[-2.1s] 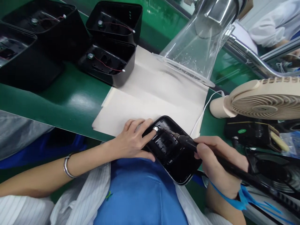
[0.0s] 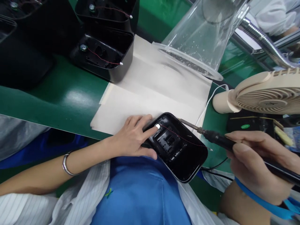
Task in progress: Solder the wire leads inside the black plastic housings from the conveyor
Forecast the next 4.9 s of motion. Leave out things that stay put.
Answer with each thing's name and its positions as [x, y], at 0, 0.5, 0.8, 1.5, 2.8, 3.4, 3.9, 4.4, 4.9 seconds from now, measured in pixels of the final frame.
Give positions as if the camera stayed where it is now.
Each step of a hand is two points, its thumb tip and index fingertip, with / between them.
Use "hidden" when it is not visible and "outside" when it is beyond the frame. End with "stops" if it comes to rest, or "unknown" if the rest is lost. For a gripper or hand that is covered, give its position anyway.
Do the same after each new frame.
soldering iron: hidden [210, 135] [207, 131] [206, 130] [234, 114] [233, 121] [228, 123] [218, 133] [210, 141]
black plastic housing: [177, 147] [171, 146] [172, 145] [171, 146] [170, 139] [154, 76] outside stops
black plastic housing: [103, 55] [103, 55] [103, 55] [103, 55] [103, 55] [103, 55] [103, 55] [128, 96] [181, 130]
left hand: [158, 158]/[156, 128] [154, 115]/[163, 121] [154, 114]/[163, 121] [154, 113]/[164, 120] [184, 183]/[169, 164] unknown

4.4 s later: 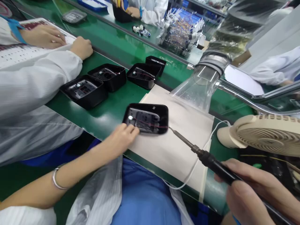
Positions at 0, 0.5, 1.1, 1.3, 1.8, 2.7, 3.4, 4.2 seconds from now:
soldering iron: [213, 155] [207, 162] [207, 162] [207, 164] [205, 162] [223, 162] [205, 150] [207, 147]
black plastic housing: [146, 119] [187, 154] [188, 154] [189, 154] [189, 155] [188, 154] [184, 161] [184, 161]
left hand: [131, 133]/[134, 134] [167, 160]/[169, 147] [169, 163]/[168, 142] [170, 162]/[168, 142] [170, 161]/[168, 141] [175, 166]/[170, 142] [162, 135]/[173, 136] [162, 134]/[178, 129]

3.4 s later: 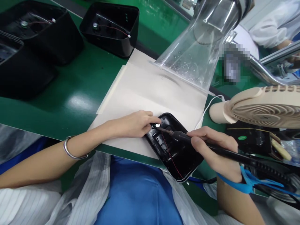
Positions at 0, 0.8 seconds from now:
left hand: [148, 124]/[162, 124] [149, 123]/[167, 115]

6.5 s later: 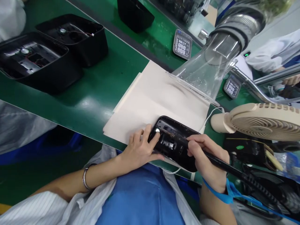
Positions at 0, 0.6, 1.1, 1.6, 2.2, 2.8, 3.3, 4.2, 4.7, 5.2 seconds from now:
soldering iron: [202, 153] [199, 147] [198, 144] [199, 146] [211, 147] [203, 143] [200, 149] [198, 143] stops
black plastic housing: [175, 143] [175, 142] [176, 141] [176, 141] [179, 140] [177, 147] [175, 148] stops
left hand: [163, 157]/[157, 133] [164, 156]/[158, 132] [164, 156]/[158, 131] [164, 155]/[158, 131] [154, 132]/[157, 123] [154, 125]/[162, 121] [153, 125]/[161, 127] [154, 123]/[163, 127] [154, 124]/[163, 128] [154, 123]/[168, 124]
right hand: [190, 140]/[186, 144] [191, 138]/[187, 143] [190, 136]/[187, 142] [191, 139]/[187, 143] [209, 144]/[206, 143] [194, 137]/[191, 142] [194, 146]/[191, 145] [193, 139]/[189, 142] [193, 138]/[189, 142] [192, 138]/[188, 144]

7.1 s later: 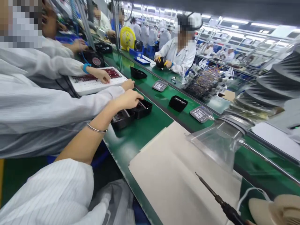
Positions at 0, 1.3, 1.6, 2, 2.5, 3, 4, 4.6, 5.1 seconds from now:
black plastic housing: [121, 119] [134, 143] [183, 195] [212, 224] outside outside [207, 224] outside outside
black plastic housing: [141, 109] [152, 119] stops
left hand: [139, 101]/[145, 101] [115, 155]/[117, 153] [161, 203]/[162, 202] outside/[184, 204] outside/[185, 192] outside/[186, 192] [177, 186]/[182, 186] [177, 181]/[188, 179] [177, 182]/[191, 180]

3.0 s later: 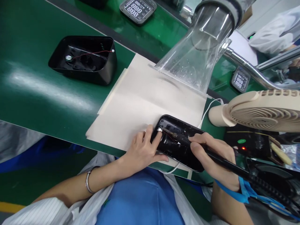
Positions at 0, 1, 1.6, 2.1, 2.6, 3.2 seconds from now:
black plastic housing: [179, 142] [178, 143] [174, 149] stops
left hand: [168, 160]/[159, 132] [149, 133]/[155, 130] [148, 129]/[159, 122] [149, 129]/[162, 122] stops
right hand: [194, 141]/[191, 147] [196, 145]/[194, 148] [194, 147]/[191, 149] [191, 142]/[188, 144] stops

